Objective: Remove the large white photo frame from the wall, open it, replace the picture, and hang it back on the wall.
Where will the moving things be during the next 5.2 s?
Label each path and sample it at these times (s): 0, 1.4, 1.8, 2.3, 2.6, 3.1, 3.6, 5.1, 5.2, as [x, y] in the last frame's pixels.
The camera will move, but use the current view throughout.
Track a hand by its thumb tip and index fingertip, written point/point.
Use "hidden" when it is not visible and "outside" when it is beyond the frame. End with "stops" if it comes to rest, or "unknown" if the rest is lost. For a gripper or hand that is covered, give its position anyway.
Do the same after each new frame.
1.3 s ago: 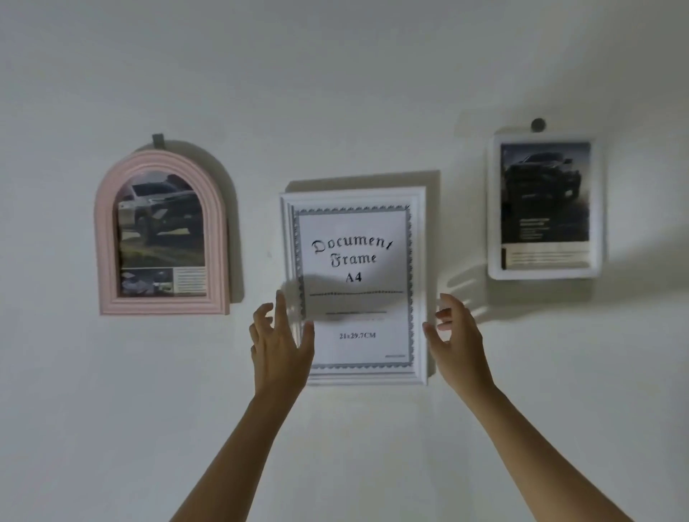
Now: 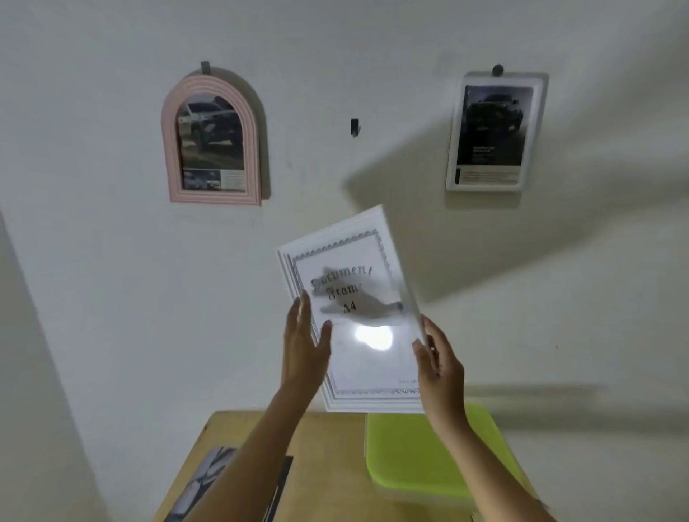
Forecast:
large white photo frame: [355, 317] outside outside outside outside outside outside outside outside
left hand: [331, 320]/[304, 287] [200, 475]/[205, 451] outside/[268, 514] outside/[261, 517] outside/[257, 510] [265, 477]/[269, 471] [280, 471]/[282, 476] [254, 480]/[257, 483] [253, 480]/[256, 483]
right hand: [415, 343]/[418, 319] outside/[320, 500] outside outside outside [321, 514]/[322, 497] [312, 490]/[307, 487] [310, 478]/[304, 478] [312, 475]/[306, 475]

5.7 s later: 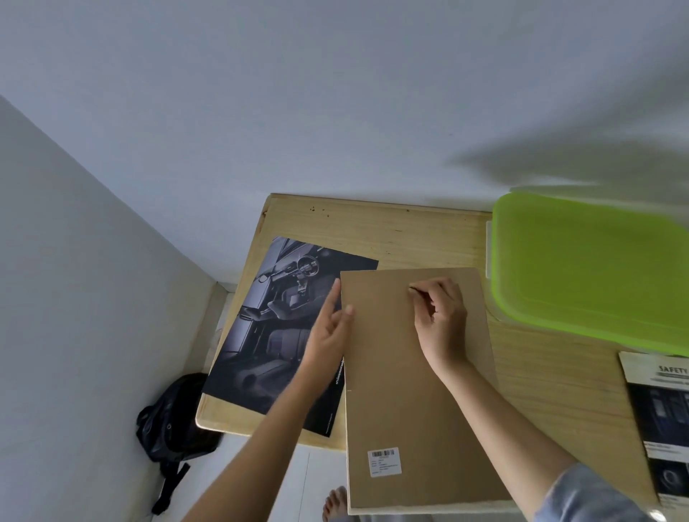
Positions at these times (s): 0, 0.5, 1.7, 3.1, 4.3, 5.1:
large white photo frame: [422, 404] [422, 404] [422, 404] [422, 404] [422, 404] [403, 399]
brown backing board: [421, 382] [402, 372] [622, 495] [584, 444] [592, 448] [592, 451]
white paper insert: hidden [430, 404] [430, 404] [430, 404] [430, 404] [403, 405]
left hand: [352, 309]/[341, 280] [315, 300]/[301, 265] [569, 440]/[522, 385] [561, 405]/[512, 359] [551, 436]/[523, 388] [382, 514]/[337, 420]
right hand: [417, 291]/[412, 290] [452, 295]/[460, 276] outside [634, 424]/[657, 400] [619, 443]/[636, 412] [423, 471]/[483, 449]

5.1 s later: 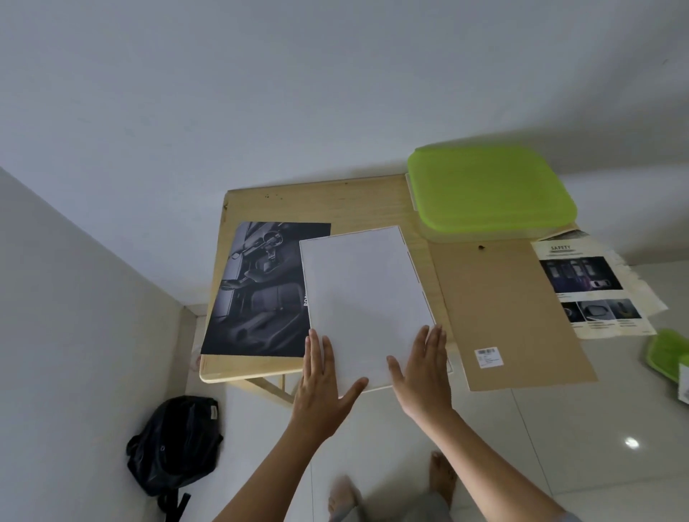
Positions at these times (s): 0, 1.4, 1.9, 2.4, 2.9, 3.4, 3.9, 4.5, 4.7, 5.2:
white paper insert: [367, 306] [365, 303] [367, 285] [406, 258] [546, 296] [583, 312] [581, 311] [586, 310] [586, 293] [586, 293]
left hand: [366, 378]/[320, 333] [367, 384]/[316, 331] [351, 355]/[315, 326] [367, 288]/[342, 260] [539, 321]/[511, 290] [581, 329]/[560, 306] [575, 323]/[514, 290] [527, 324]/[502, 295] [486, 306]/[472, 287] [256, 314]/[226, 299]
right hand: [392, 351]/[432, 323] [408, 307]/[405, 294] [423, 313]/[415, 278] [470, 288]/[473, 254] [649, 311]/[639, 278] [683, 320]/[664, 299] [594, 315]/[578, 288] [587, 307]/[576, 288] [545, 290]/[538, 273] [321, 330]/[321, 307]

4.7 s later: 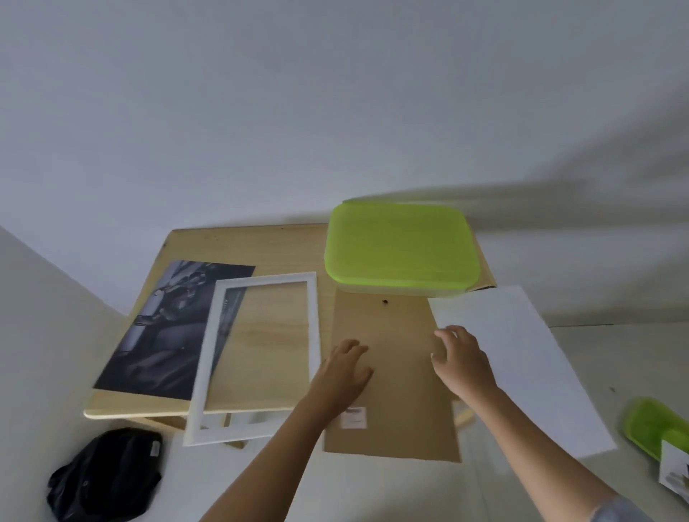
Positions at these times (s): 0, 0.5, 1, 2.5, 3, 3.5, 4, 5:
large white photo frame: [259, 353] [259, 353] [265, 347] [210, 342] stops
double-sided car picture: [174, 328] [177, 329] [174, 331] [76, 340] [93, 322] [257, 347] [262, 336] [219, 340]
left hand: [371, 363]/[366, 342] [150, 353]/[129, 336] [141, 373]/[105, 348] [11, 351]/[17, 334] [13, 335]/[83, 319] [245, 369]/[248, 339] [229, 337]/[204, 316] [181, 350]/[165, 328]
right hand: [437, 351]/[436, 332] [201, 375]/[210, 351] [192, 389]/[200, 361] [21, 304]/[57, 282] [98, 277]/[84, 271] [304, 332]/[299, 317] [287, 327]/[299, 302] [272, 337]/[284, 313]

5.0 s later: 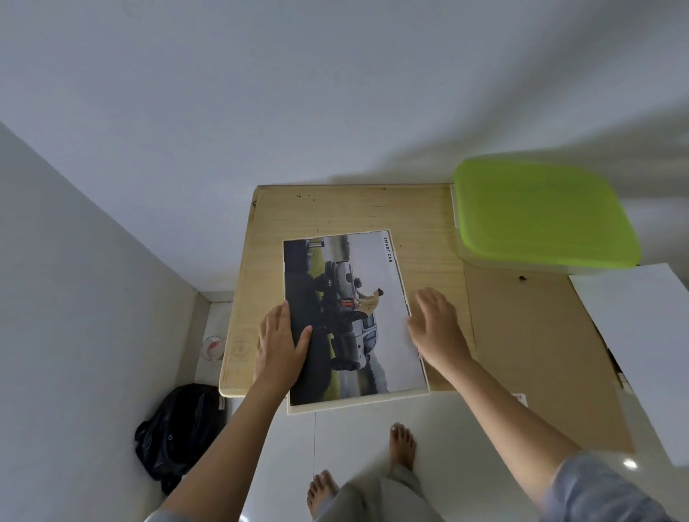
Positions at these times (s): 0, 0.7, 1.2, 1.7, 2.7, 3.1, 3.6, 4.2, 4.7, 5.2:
brown backing board: [547, 355] [518, 361] [514, 363] [513, 359] [487, 355] [486, 356] [489, 365] [494, 390] [370, 377] [338, 323]
white paper insert: [651, 350] [651, 350] [651, 350] [665, 354] [656, 340] [648, 337] [624, 316] stops
left hand: [309, 326]/[284, 300] [297, 345]/[278, 312] [400, 331]/[392, 300] [516, 349]/[490, 319] [477, 352]/[454, 320] [477, 350]/[439, 312] [476, 357]/[434, 326] [452, 348]/[423, 320] [321, 334]/[295, 302] [291, 297]/[270, 280]
right hand: [410, 315]/[416, 289] [453, 359]/[468, 335] [455, 361]/[466, 333] [553, 324]/[575, 291] [556, 304]/[575, 276] [558, 304]/[580, 276] [520, 358]/[537, 331] [565, 367]/[572, 347] [430, 336]/[436, 310] [387, 285]/[390, 269]

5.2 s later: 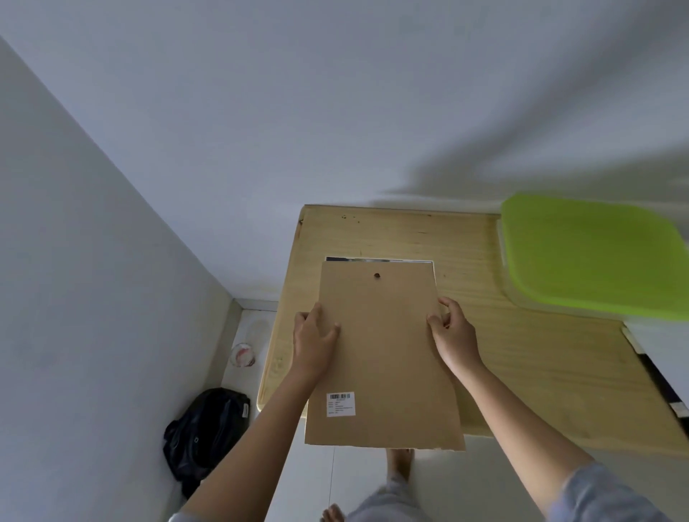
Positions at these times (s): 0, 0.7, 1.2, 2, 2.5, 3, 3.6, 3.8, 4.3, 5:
large white photo frame: [382, 342] [382, 342] [382, 342] [383, 334] [378, 337] [378, 333] [379, 330] stops
brown backing board: [381, 351] [386, 344] [387, 344] [383, 335] [378, 336] [378, 332] [379, 330] stops
left hand: [337, 321]/[316, 301] [354, 319]/[331, 297] [357, 325]/[332, 298] [355, 320]/[323, 293] [348, 397]/[316, 336] [344, 392]/[314, 340] [347, 390]/[315, 340] [346, 387]/[314, 339] stops
right hand: [433, 316]/[436, 300] [437, 314]/[443, 296] [435, 316]/[444, 295] [425, 314]/[443, 290] [410, 396]/[440, 348] [406, 396]/[441, 350] [400, 386]/[419, 381] [403, 386]/[420, 366] [427, 391]/[441, 360] [428, 379]/[430, 367]

